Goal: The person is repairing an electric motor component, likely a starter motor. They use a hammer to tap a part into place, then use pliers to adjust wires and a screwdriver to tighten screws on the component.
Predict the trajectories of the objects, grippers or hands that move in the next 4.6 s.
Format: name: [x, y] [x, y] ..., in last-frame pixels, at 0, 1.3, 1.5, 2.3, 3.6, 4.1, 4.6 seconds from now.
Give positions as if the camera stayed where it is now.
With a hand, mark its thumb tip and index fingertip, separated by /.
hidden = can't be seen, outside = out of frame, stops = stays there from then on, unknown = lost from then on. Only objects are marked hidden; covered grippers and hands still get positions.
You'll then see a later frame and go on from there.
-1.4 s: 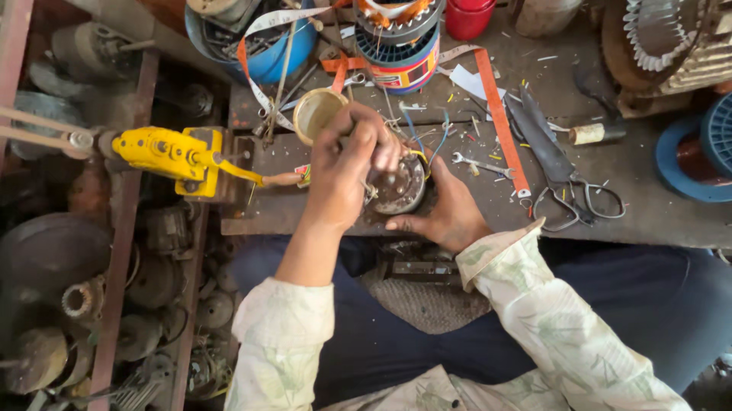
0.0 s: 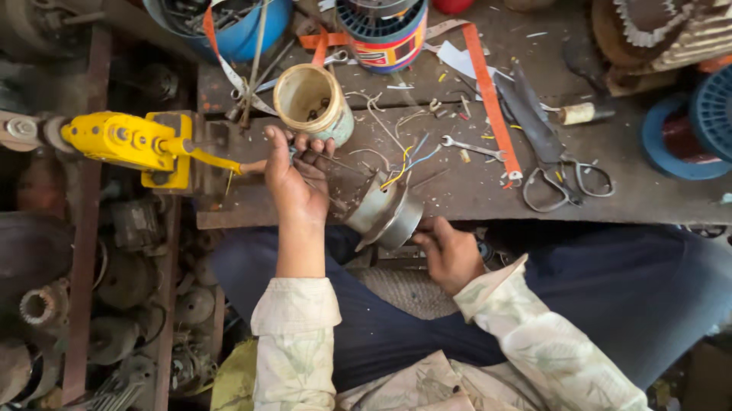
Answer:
small metal electric motor with wires: [385, 211] [371, 205] [363, 199] [372, 199] [433, 171] [389, 219] [376, 194]
black-handled screwdriver: [311, 154] [298, 168] [296, 170] [301, 167] [384, 124] [313, 166] [319, 166]
left hand: [270, 136]/[289, 145] [247, 153]/[272, 156] [246, 154]/[269, 158] [250, 151]/[273, 153] [426, 81]/[397, 98] [275, 126]/[289, 137] [283, 132]/[295, 145]
right hand: [419, 238]/[421, 229] [417, 225]/[416, 242] [419, 236]/[418, 229] [420, 223]/[419, 220] [535, 169]/[524, 170] [435, 236]/[434, 223] [426, 231]/[430, 228]

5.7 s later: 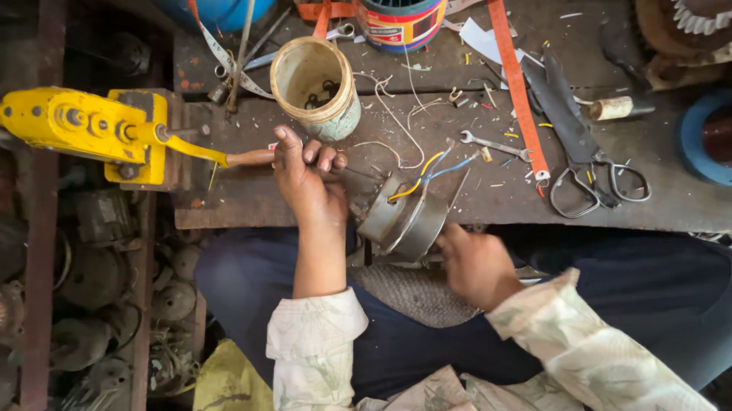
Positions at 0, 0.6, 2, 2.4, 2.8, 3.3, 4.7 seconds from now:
small metal electric motor with wires: [403, 216] [427, 216] [414, 223] [437, 218] [490, 318] hidden outside
black-handled screwdriver: [327, 169] [329, 165] [327, 168] [335, 195] [359, 232] hidden hidden
left hand: [277, 133]/[293, 140] [276, 136]/[290, 138] [277, 137]/[289, 144] [302, 164]/[317, 154] [367, 223]/[380, 217] [481, 406]/[350, 319] [379, 326]/[402, 325]
right hand: [439, 242]/[443, 240] [443, 240]/[453, 233] [454, 219]/[449, 233] [491, 204]/[484, 197] [545, 240]/[534, 238] [476, 358]/[474, 360] [439, 298]/[432, 241]

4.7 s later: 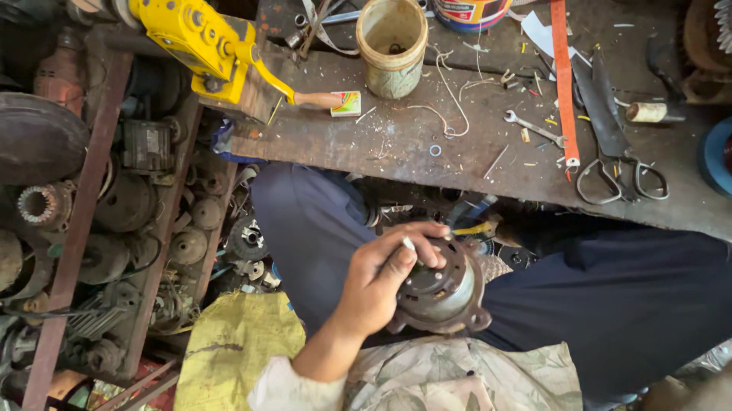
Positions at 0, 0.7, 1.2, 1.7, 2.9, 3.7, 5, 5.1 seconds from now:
small metal electric motor with wires: [438, 285] [430, 226] [429, 214] [433, 220] [423, 142] [429, 152] stops
dark steel pliers: hidden [509, 259] [671, 361] [514, 270] [520, 141] stops
left hand: [415, 251]/[430, 263] [440, 240]/[443, 237] [437, 238]/[445, 235] [449, 233]/[457, 232] [454, 183]/[473, 119] [434, 200]/[452, 117] stops
right hand: [457, 261]/[460, 206] [483, 328]/[491, 252] [489, 330]/[513, 258] [494, 321]/[522, 249] [474, 177]/[479, 150] [476, 172]/[480, 178] [480, 174]/[474, 173] [483, 167]/[474, 173]

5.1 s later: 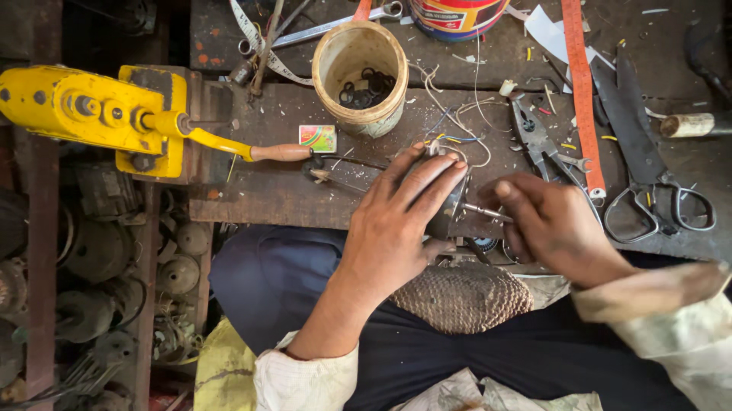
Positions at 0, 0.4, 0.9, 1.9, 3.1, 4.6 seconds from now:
small metal electric motor with wires: [435, 194] [432, 195] [431, 195] [432, 195] [428, 192] [474, 313]
dark steel pliers: [546, 155] [546, 155] [546, 155] [546, 155] [543, 150] outside
left hand: [446, 252]/[464, 166] [445, 254]/[462, 167] [443, 253]/[460, 166] [443, 252]/[463, 169] [526, 228]/[521, 193] [558, 363]/[537, 401]
right hand: [500, 197]/[489, 198] [493, 202]/[493, 205] [492, 204]/[496, 193] [497, 218]/[491, 242] [548, 209]/[590, 165] [572, 365]/[610, 326]

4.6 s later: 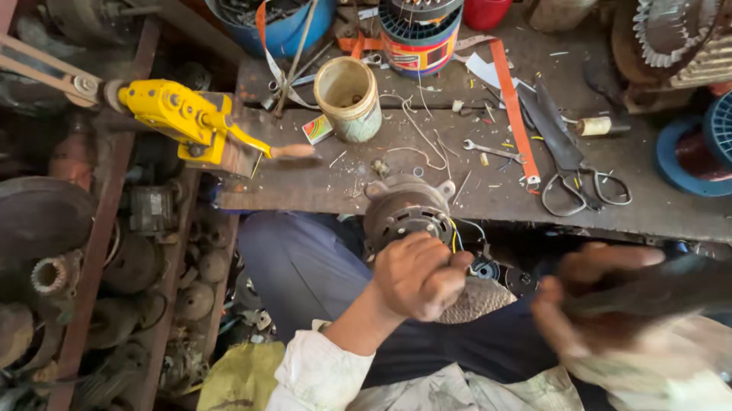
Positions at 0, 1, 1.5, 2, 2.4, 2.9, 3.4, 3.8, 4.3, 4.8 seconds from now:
small metal electric motor with wires: [408, 217] [414, 190] [422, 178] [423, 179] [422, 182] [411, 186] [413, 186] [431, 204] [439, 191] [436, 190]
dark steel pliers: [640, 291] [505, 145] [505, 145] [505, 145] [505, 145] [505, 145] [508, 142] [510, 139] [495, 136] [533, 203]
left hand: [468, 252]/[452, 273] [495, 214]/[501, 197] [444, 193]/[439, 136] [442, 178]/[437, 153] [442, 176]/[433, 147] [435, 216]/[366, 183] [442, 210]/[369, 175] [447, 230]/[394, 177] [455, 214]/[413, 155] [453, 215]/[414, 152]
right hand: [501, 290]/[504, 231] [512, 174]/[496, 203] [462, 218]/[458, 213] [461, 214]/[454, 191] [461, 203]/[460, 197] [454, 196]/[447, 213] [537, 174]/[553, 154] [548, 166]/[554, 154] [495, 175]/[509, 139] [527, 244]/[549, 189]

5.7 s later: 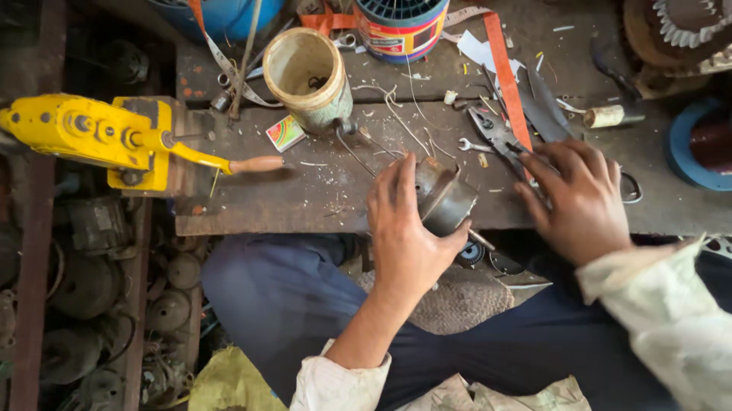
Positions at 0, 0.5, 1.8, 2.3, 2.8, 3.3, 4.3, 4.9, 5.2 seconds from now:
small metal electric motor with wires: [440, 198] [442, 195] [447, 202] [450, 201] [454, 206] [450, 205] [451, 203] [445, 211] [445, 180]
left hand: [465, 222]/[410, 151] [461, 226]/[407, 146] [462, 232]/[418, 150] [462, 233]/[419, 151] [474, 234]/[427, 157] [470, 233]/[429, 160] [475, 232]/[429, 154] [405, 234]/[497, 183] [418, 183]/[490, 176]
right hand: [523, 189]/[523, 155] [482, 234]/[483, 224] [484, 234]/[475, 248] [477, 251]/[483, 237] [488, 247]/[491, 231] [481, 234]/[471, 252] [484, 232]/[477, 248] [532, 192]/[546, 180] [518, 187]/[540, 173]

